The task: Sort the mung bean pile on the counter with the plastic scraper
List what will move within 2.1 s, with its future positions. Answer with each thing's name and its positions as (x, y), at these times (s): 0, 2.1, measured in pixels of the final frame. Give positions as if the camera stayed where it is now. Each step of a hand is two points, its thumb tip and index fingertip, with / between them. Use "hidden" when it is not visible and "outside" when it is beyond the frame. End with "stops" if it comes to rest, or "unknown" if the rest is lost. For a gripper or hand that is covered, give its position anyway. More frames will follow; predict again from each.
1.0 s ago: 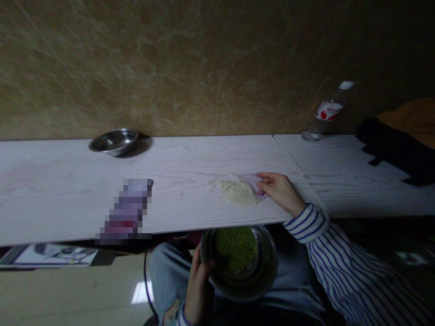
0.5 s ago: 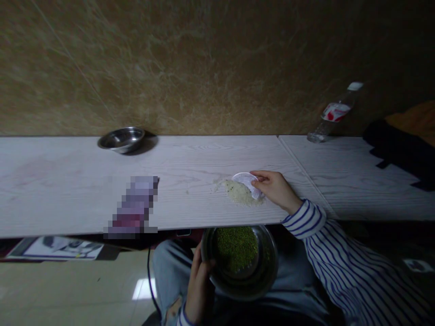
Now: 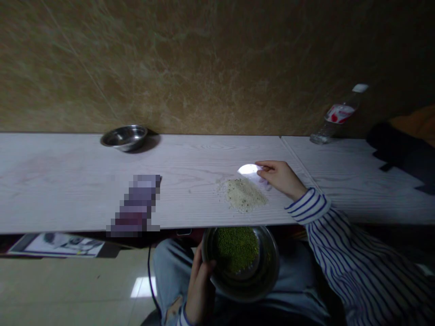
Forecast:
clear plastic scraper: (254, 176) (181, 191)
right hand: (256, 172)/(251, 164) (192, 185)/(179, 178)

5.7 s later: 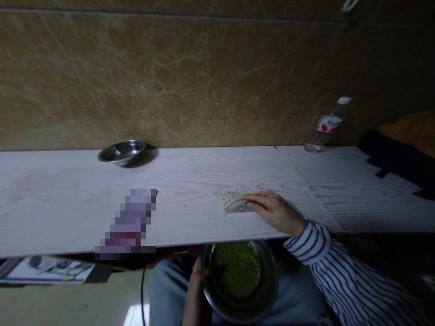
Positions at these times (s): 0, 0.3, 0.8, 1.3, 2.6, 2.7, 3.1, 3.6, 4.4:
clear plastic scraper: (239, 206) (241, 204) (257, 205) (254, 207) (259, 217) (257, 216) (254, 219) (251, 221) (249, 213)
right hand: (249, 203)/(240, 200) (251, 199)/(242, 197) (270, 202)/(260, 198) (266, 205)/(256, 201) (273, 215)/(264, 209) (271, 213)/(262, 208) (267, 216)/(258, 212) (263, 219)/(254, 214) (262, 211)/(252, 206)

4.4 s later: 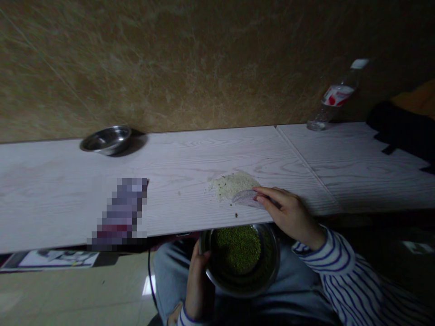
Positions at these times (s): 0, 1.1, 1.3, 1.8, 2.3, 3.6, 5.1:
clear plastic scraper: (246, 198) (241, 204) (246, 196) (252, 191) (252, 193) (246, 201) (229, 199)
steel bowl of mung beans: (239, 257) (240, 258) (239, 258) (241, 258) (241, 258) (238, 257) (229, 252)
left hand: (208, 247)/(210, 230) (209, 246)/(210, 229) (207, 246)/(209, 229) (209, 246)/(211, 230) (209, 247)/(211, 229) (207, 248)/(209, 229) (199, 243)/(200, 226)
right hand: (260, 196)/(249, 191) (255, 201)/(246, 195) (258, 194)/(249, 188) (263, 189)/(255, 183) (262, 191)/(253, 184) (257, 198)/(249, 192) (239, 195)/(231, 191)

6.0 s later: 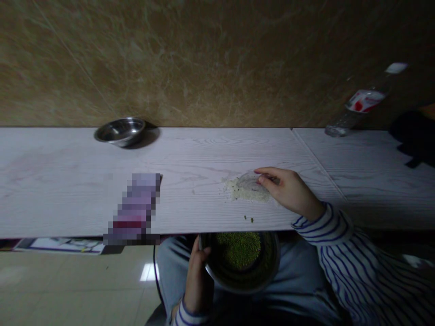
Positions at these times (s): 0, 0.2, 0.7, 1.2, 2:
clear plastic scraper: (250, 182) (249, 182) (241, 184) (250, 196) (245, 207)
left hand: (209, 244)/(210, 229) (208, 245)/(209, 229) (207, 246)/(208, 228) (207, 250)/(207, 229) (208, 253)/(208, 229)
right hand: (260, 178)/(252, 173) (258, 178)/(250, 172) (247, 178)/(237, 175) (254, 189)/(244, 187) (249, 199)/(238, 197)

